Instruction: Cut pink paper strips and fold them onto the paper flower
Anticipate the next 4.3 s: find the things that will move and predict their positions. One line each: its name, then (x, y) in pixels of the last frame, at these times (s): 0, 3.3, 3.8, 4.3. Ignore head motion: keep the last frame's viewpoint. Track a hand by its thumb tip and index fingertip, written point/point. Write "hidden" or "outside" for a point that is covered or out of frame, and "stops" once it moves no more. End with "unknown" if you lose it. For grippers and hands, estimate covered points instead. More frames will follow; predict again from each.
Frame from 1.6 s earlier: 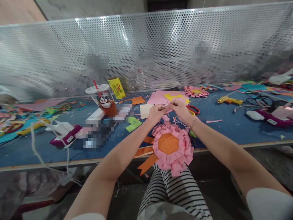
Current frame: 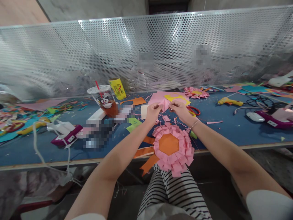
small pink paper piece: (165, 106) (154, 100) stops
scissors with yellow and red handles: (191, 111) (170, 112) stops
left hand: (164, 106)/(164, 107) (157, 99)/(152, 101) stops
right hand: (168, 106)/(169, 107) (166, 113)/(166, 112) (165, 112)/(168, 114) (165, 113)/(165, 113)

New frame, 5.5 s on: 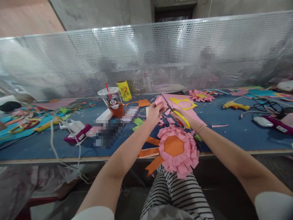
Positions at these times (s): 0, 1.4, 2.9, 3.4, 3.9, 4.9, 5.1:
small pink paper piece: (160, 101) (161, 101) (164, 103) (160, 101) (167, 109) (172, 108) (173, 110)
scissors with yellow and red handles: (175, 112) (176, 112) (181, 107) (177, 110) (185, 109) (199, 112) (199, 112)
left hand: (163, 102)/(162, 104) (165, 103)/(163, 104) (167, 104)/(164, 102) (164, 102)/(161, 103) (164, 107)/(162, 107) (170, 111)/(169, 108) (169, 112)/(170, 108)
right hand: (169, 114)/(170, 115) (170, 112)/(171, 115) (175, 108)/(177, 106) (171, 112)/(173, 111) (184, 112)/(186, 107) (175, 110)/(173, 108) (176, 110)/(174, 108)

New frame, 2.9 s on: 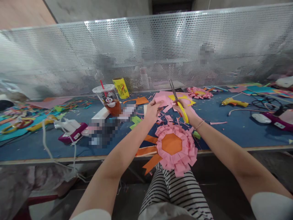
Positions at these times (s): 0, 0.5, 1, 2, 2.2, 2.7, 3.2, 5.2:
small pink paper piece: (161, 101) (157, 99) (164, 107) (170, 106) stops
scissors with yellow and red handles: (179, 105) (175, 108) (183, 106) (198, 110) stops
left hand: (164, 101)/(162, 100) (161, 99)/(159, 101) (161, 105)/(160, 104) (168, 109)/(167, 106) (166, 110)/(168, 106) (169, 108)/(166, 104) (169, 109)/(166, 105) (167, 105)/(165, 107)
right hand: (172, 106)/(175, 103) (169, 110)/(171, 109) (182, 110)/(185, 104) (173, 107)/(171, 105) (174, 107)/(172, 105) (171, 107)/(170, 103) (171, 107)/(169, 104) unknown

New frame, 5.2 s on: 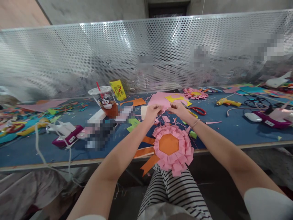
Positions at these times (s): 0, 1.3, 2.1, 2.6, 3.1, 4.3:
left hand: (163, 106)/(162, 108) (170, 113)/(167, 109) (165, 108)/(162, 107) stops

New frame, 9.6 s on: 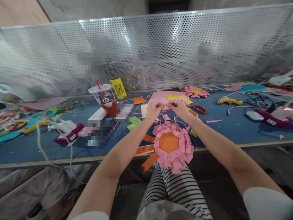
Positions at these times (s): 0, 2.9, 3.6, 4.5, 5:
small pink paper piece: (166, 106) (157, 102) (154, 98) (155, 98) (158, 103)
scissors with yellow and red handles: (193, 109) (178, 101) (171, 110) (170, 110) (176, 104)
left hand: (165, 105)/(164, 106) (160, 102)/(155, 101) (159, 100)/(155, 102) (160, 100)/(157, 101) (161, 102)/(159, 101)
right hand: (168, 106)/(167, 106) (174, 104)/(175, 98) (166, 113)/(166, 112) (164, 111)/(164, 111) (175, 106)/(176, 102)

